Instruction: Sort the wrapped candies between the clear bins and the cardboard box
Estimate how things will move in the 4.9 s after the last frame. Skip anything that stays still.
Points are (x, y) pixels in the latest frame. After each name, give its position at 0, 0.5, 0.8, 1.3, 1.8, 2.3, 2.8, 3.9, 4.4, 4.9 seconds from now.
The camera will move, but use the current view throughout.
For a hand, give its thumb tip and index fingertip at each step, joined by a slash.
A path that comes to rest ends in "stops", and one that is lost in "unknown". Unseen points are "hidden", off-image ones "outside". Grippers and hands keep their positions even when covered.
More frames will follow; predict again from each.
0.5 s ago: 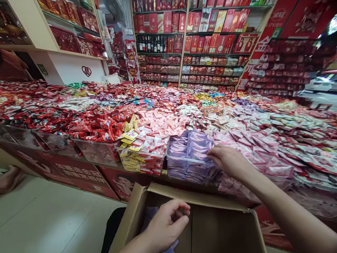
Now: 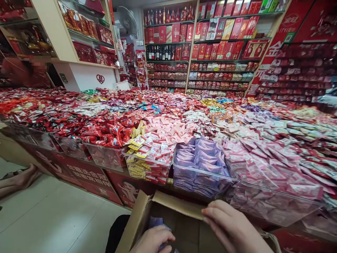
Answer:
bunch of pink wrapped candies: hidden hidden hidden hidden hidden hidden (170, 121) (176, 113) (173, 114) (180, 113)
left hand: (168, 246)/(176, 242) (146, 207)/(147, 188) (145, 207)/(144, 188) (147, 206)/(146, 187) (148, 200)/(151, 187) (176, 145)/(174, 137) (178, 123)/(176, 125) (187, 116)/(181, 116) (173, 112)/(167, 112) unknown
right hand: (211, 216)/(203, 214) (188, 149)/(184, 147) (178, 144)/(173, 137) unknown

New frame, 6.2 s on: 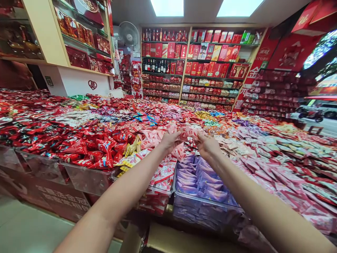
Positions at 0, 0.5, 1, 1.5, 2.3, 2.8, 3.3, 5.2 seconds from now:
bunch of pink wrapped candies: (184, 131) (187, 133) (188, 131) (187, 131) (187, 132) (187, 131) (186, 133) (176, 132)
left hand: (183, 131)/(183, 131) (187, 133)/(189, 133) (187, 133)/(188, 133) (183, 130)/(185, 131) (190, 135)/(189, 134) (186, 134)/(187, 128) (190, 138)/(189, 136) (176, 128)/(169, 129)
right hand: (197, 131)/(201, 133) (196, 133)/(200, 138) (192, 137)/(195, 139) (198, 132)/(201, 133) (199, 138)/(201, 136) (201, 135)/(205, 137) (195, 136)/(201, 139) (196, 141)/(200, 138)

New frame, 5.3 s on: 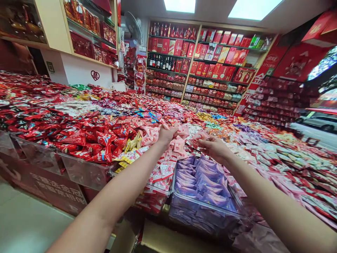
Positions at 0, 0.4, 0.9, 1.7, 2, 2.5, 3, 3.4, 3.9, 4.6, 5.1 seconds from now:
pink wrapped candy: hidden hidden hidden (193, 149) (198, 145) (182, 154) (182, 152) (188, 144) hidden hidden hidden
left hand: (180, 127)/(173, 127) (179, 121)/(176, 123) (175, 120)/(171, 122) (177, 122)/(173, 123) stops
right hand: (198, 141)/(201, 138) (187, 140)/(189, 136) (181, 147)/(186, 145) (196, 145)/(199, 147) (196, 143)/(200, 147) (185, 157)/(181, 152) (188, 155)/(189, 154) (196, 144)/(197, 145) (205, 139)/(203, 140) (194, 151)/(195, 152) (197, 153)/(196, 154)

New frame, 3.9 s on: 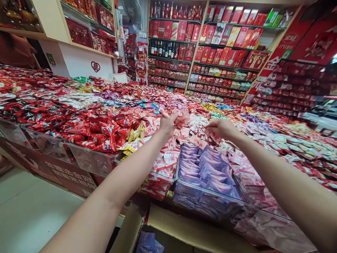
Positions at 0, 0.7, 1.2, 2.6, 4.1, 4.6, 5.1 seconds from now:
left hand: (181, 112)/(175, 114) (180, 113)/(174, 114) (180, 112)/(174, 114) (181, 114)/(177, 115) (183, 116)/(179, 117) (184, 117)/(178, 119) (186, 117)/(177, 119)
right hand: (208, 129)/(206, 130) (197, 141)/(198, 142) (200, 143)/(199, 144) (196, 139)/(201, 138) (199, 143)/(196, 141) (196, 146)/(194, 148) (192, 153)/(193, 155)

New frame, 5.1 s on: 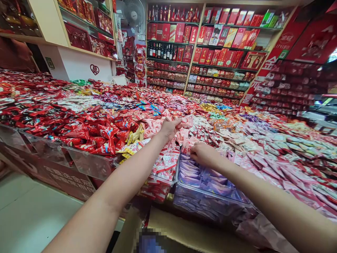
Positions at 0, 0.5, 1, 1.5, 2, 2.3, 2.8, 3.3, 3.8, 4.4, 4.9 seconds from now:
bunch of pink wrapped candies: (184, 123) (185, 123) (189, 133) (192, 142) (191, 145) (191, 144) hidden hidden hidden hidden hidden
pink wrapped candy: hidden hidden hidden hidden hidden hidden hidden (202, 133) (204, 138) (190, 156) (190, 159)
left hand: (185, 120)/(177, 121) (184, 120)/(177, 122) (196, 131)/(191, 129) (193, 147)/(190, 142) (182, 146)/(183, 143) (179, 145)/(182, 142) (185, 137)/(187, 134) (201, 136)/(200, 138) (204, 142)/(203, 137) (181, 149)/(186, 149) (184, 150)/(188, 149)
right hand: (192, 156)/(193, 157) (185, 155)/(182, 157) (197, 133)/(197, 133) (197, 152)/(199, 154) (196, 150)/(197, 151) (199, 152)/(199, 153) (197, 147)/(197, 146) (200, 131)/(205, 133) (203, 136)/(204, 133) (196, 157)/(191, 153) (196, 158)/(189, 156)

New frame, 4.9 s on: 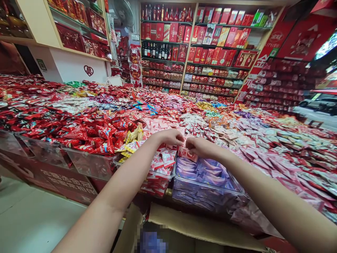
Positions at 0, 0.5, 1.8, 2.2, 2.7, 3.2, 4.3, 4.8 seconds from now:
pink wrapped candy: hidden hidden (193, 130) (194, 135) (193, 141) (190, 147) (186, 147) (186, 146)
left hand: (181, 146)/(184, 145) (183, 152)/(183, 145) (194, 135)/(193, 123) (193, 132)/(191, 125) (193, 147)/(194, 138) (189, 146)/(190, 144) (179, 139)/(184, 140) (173, 126)/(178, 127)
right hand: (192, 153)/(185, 151) (198, 140)/(199, 141) (194, 134)/(197, 129) (195, 139)/(201, 140) (196, 140)/(198, 140) (199, 158)/(194, 154) (195, 144)/(192, 147) (178, 132)/(183, 130)

